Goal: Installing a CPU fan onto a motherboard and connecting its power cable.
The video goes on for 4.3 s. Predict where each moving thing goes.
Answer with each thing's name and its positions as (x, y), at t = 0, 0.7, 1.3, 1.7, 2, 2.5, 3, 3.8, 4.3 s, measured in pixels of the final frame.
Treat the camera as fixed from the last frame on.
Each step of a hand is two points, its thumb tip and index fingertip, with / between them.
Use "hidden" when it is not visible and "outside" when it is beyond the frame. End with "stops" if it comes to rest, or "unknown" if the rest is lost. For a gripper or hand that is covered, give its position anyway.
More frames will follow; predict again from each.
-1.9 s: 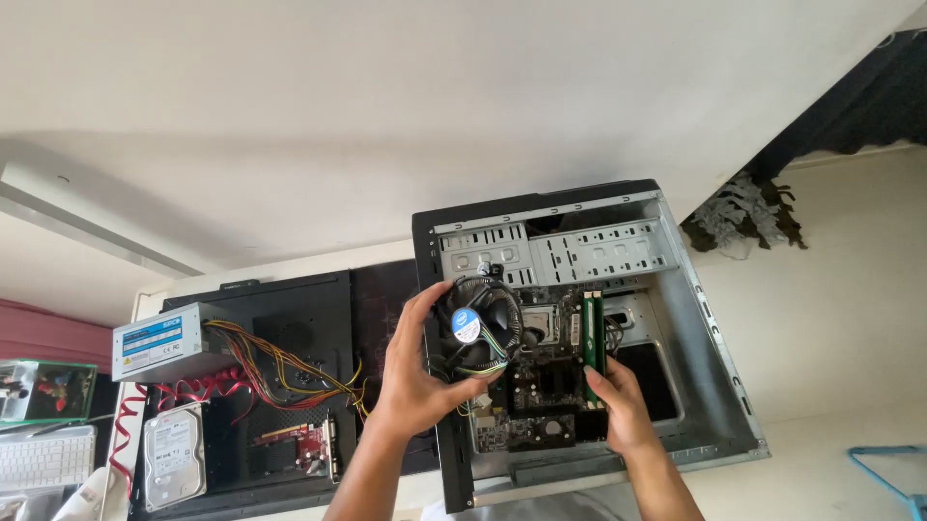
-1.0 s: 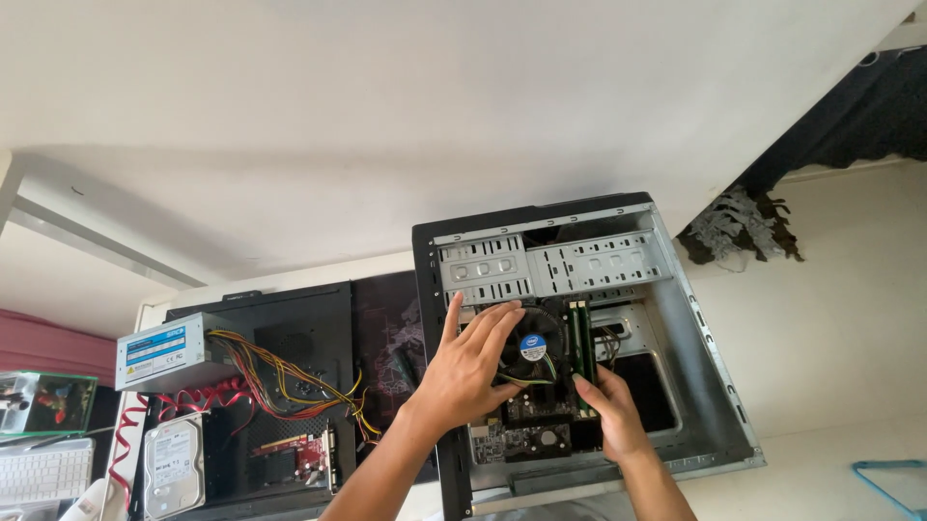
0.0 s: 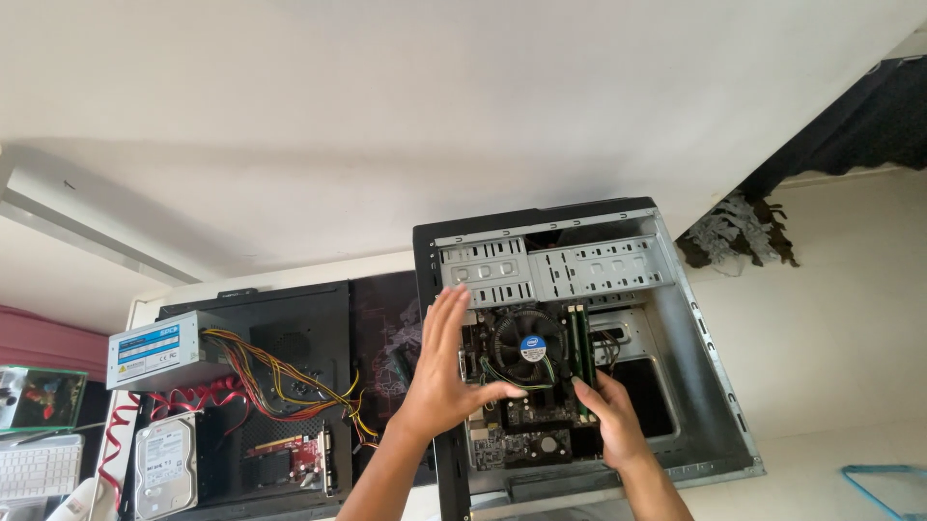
black Intel CPU cooler fan: (530, 347) (514, 328) (521, 298) (531, 269) (533, 275) (536, 278) (542, 283) stops
black motherboard with green RAM sticks: (530, 385) (524, 368) (526, 336) (539, 308) (545, 313) (544, 316) (549, 319) stops
left hand: (522, 396)/(468, 295) (486, 360)/(449, 338) (483, 318)/(449, 311) (493, 288)/(461, 284) (495, 300)/(467, 290) (488, 302)/(467, 290) (486, 310)/(471, 296) (495, 312)/(481, 295) (502, 396)/(486, 315)
right hand: (576, 382)/(558, 372) (592, 348)/(614, 376) (579, 302)/(601, 328) (582, 282)/(609, 308) (584, 283)/(614, 305) (582, 292)/(610, 313) (586, 293)/(584, 306) (593, 285)/(573, 275) (593, 290)/(573, 275)

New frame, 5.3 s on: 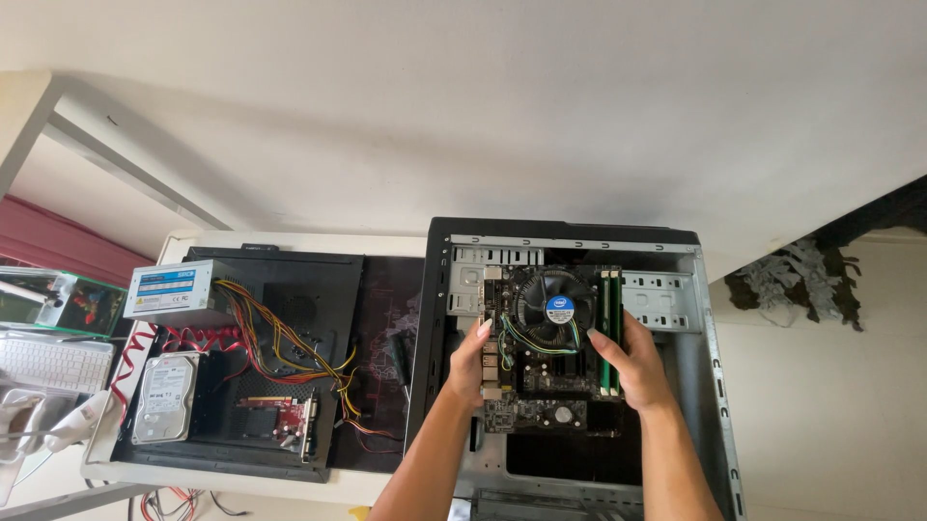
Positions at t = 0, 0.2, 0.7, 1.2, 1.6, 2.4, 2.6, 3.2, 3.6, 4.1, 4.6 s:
black Intel CPU cooler fan: (558, 308) (558, 309) (559, 308) (559, 313) (558, 306) (591, 273) (604, 281) (557, 351) (539, 359) (534, 379) (537, 385)
black motherboard with green RAM sticks: (552, 350) (552, 351) (551, 351) (553, 351) (552, 351) (589, 335) (594, 342) (545, 407) (536, 413) stops
left hand: (486, 332)/(496, 311) (500, 336)/(507, 304) (507, 348)/(516, 310) (508, 340)/(510, 307) (472, 319)/(487, 305) unknown
right hand: (591, 334)/(581, 313) (594, 332)/(583, 313) (604, 322)/(587, 301) (605, 325)/(588, 309) (603, 319)/(586, 301) (651, 296)/(638, 272) (663, 302)/(648, 279) (608, 373)/(595, 352) (618, 379)/(579, 353) (637, 371)/(591, 365) (615, 370)/(601, 396)

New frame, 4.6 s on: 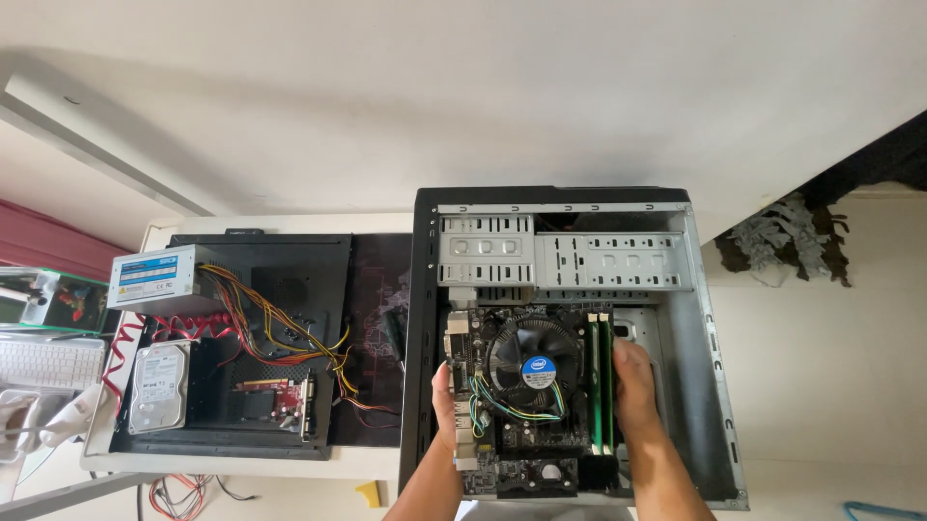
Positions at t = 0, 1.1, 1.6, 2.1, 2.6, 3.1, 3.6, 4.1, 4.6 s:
black Intel CPU cooler fan: (536, 366) (553, 379) (619, 367) (643, 356) (642, 353) (621, 358) (570, 380) (554, 380) (549, 381)
black motherboard with green RAM sticks: (536, 399) (541, 413) (537, 411) (545, 407) (542, 404) (541, 406) (545, 416) stops
left hand: (418, 386)/(469, 373) (459, 387)/(519, 360) (462, 368)/(518, 347) (464, 368)/(508, 359) (464, 365)/(508, 353) (464, 371)/(500, 361) (473, 376)/(517, 356) stops
right hand: (614, 348)/(602, 374) (543, 429)/(541, 335) (594, 424)/(618, 308) (620, 411)/(650, 296) (618, 407)/(646, 292) (601, 413)/(623, 299) (556, 432)/(566, 330) (541, 426)/(546, 333) (533, 431)/(540, 335)

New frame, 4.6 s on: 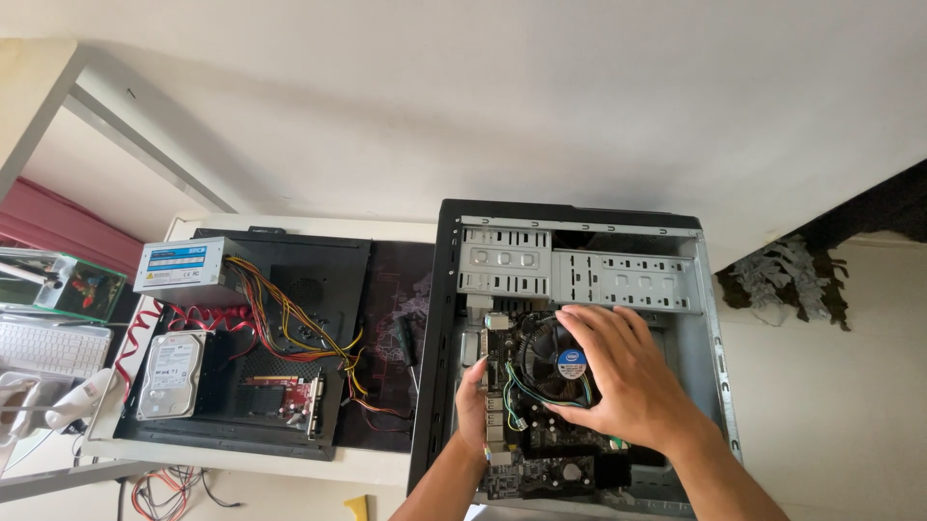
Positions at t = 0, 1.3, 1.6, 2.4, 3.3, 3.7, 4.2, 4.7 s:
black Intel CPU cooler fan: (565, 362) (574, 351) (571, 356) (591, 434) (591, 440) (595, 444) stops
black motherboard with green RAM sticks: (558, 404) (574, 401) (571, 402) (591, 419) (585, 425) (589, 427) stops
left hand: (490, 360)/(529, 346) (508, 348)/(498, 344) (544, 353)/(506, 324) (605, 456)/(534, 375) (591, 482)/(504, 399) (595, 477)/(500, 407) (601, 479)/(503, 410) (607, 474)/(507, 408)
right hand: (545, 412)/(559, 316) (620, 345)/(598, 330) (627, 340)/(631, 322) (655, 430)/(642, 378) (671, 445)/(693, 425) (645, 442)/(653, 428) (644, 439)/(651, 423) (648, 435)/(650, 418)

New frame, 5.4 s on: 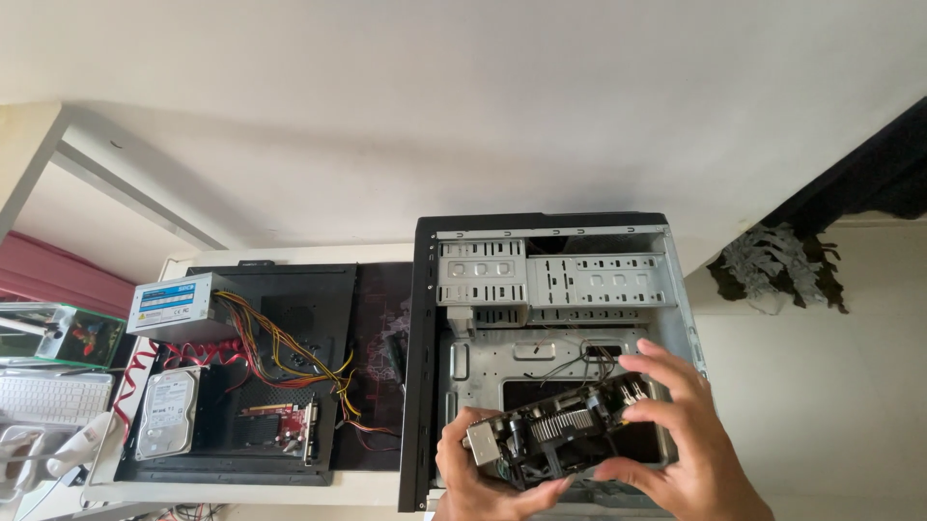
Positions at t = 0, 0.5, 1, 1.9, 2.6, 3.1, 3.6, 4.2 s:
black Intel CPU cooler fan: (565, 443) (571, 447) (577, 446) (571, 445) (573, 447) (570, 465) (565, 466) (561, 455)
black motherboard with green RAM sticks: (558, 428) (562, 432) (569, 433) (567, 431) (567, 434) (563, 451) (559, 452) (555, 441)
left hand: (570, 477)/(482, 415) (574, 476)/(491, 420) (581, 479)/(500, 423) (579, 480)/(489, 421) (582, 475)/(490, 421) (575, 475)/(498, 429) (566, 478)/(485, 424) (568, 470)/(489, 423)
right hand: (596, 473)/(624, 418) (595, 466)/(621, 436) (611, 451)/(601, 380) (614, 419)/(600, 393) (618, 423)/(606, 400) (618, 442)/(611, 413) (614, 440)/(606, 410) (620, 445)/(594, 393)

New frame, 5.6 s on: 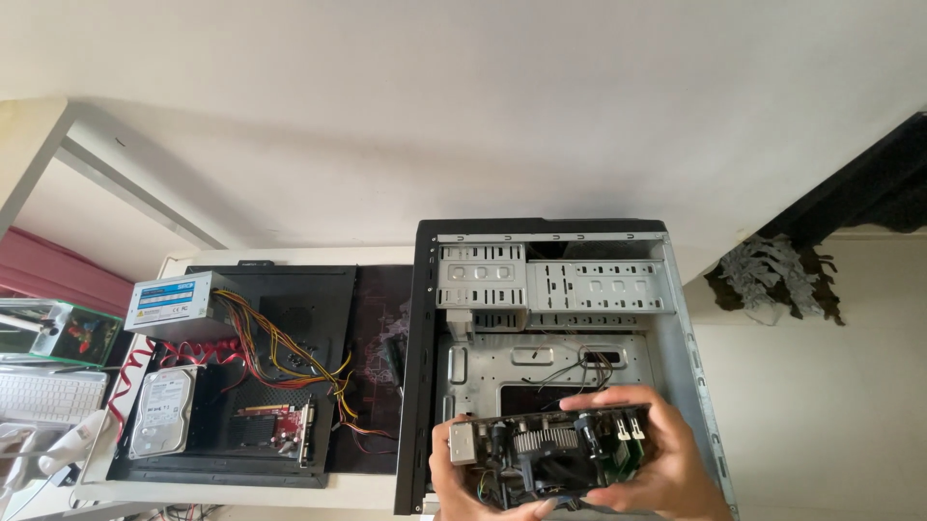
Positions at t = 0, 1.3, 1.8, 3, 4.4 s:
black Intel CPU cooler fan: (552, 460) (565, 491) (563, 486) (576, 469) (576, 482)
black motherboard with green RAM sticks: (549, 444) (569, 446) (569, 441) (578, 450) (584, 461)
left hand: (557, 495)/(473, 417) (583, 488)/(572, 466) (573, 476)/(566, 458) (505, 460)/(501, 405) (524, 462)/(506, 466)
right hand: (591, 499)/(598, 408) outside/(593, 461) outside/(590, 453) (612, 509)/(644, 422) (661, 493)/(648, 436)

